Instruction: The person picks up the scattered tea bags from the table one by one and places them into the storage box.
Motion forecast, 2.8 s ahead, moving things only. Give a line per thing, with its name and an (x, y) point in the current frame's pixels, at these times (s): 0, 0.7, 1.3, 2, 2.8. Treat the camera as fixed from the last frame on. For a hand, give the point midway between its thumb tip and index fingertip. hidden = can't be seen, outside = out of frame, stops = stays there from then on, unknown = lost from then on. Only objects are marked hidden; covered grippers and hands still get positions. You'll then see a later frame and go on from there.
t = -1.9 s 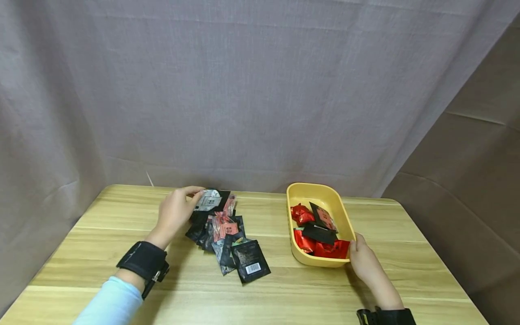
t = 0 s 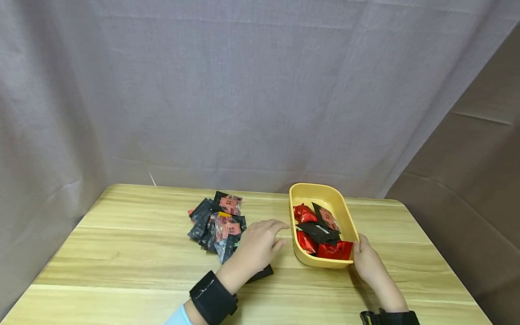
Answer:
black tea bag with barcode: (262, 271) (256, 263) (272, 241) (322, 229) (322, 227)
left hand: (297, 234) (263, 267) (272, 239) (325, 227) (318, 220)

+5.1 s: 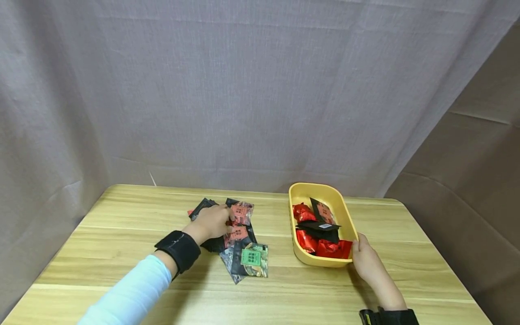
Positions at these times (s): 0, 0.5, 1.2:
black tea bag with pink label: (238, 234) (237, 234) (253, 205)
left hand: (243, 225) (242, 226) (252, 199)

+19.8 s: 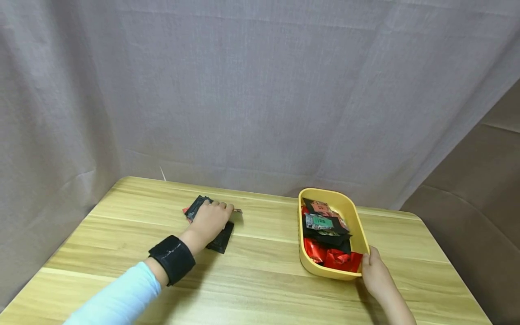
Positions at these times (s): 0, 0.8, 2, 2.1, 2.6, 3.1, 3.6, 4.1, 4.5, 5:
black tea bag with yellow label: (233, 210) (298, 205) (318, 209) stops
black tea bag with barcode: (220, 237) (220, 237) (220, 237) (220, 237) (220, 237) (220, 232) (226, 222) (263, 206) (295, 202) (329, 222)
left hand: (237, 212) (300, 205) (323, 222) (314, 219) (260, 212) (225, 226) (227, 222) (262, 207) (304, 204) (335, 227)

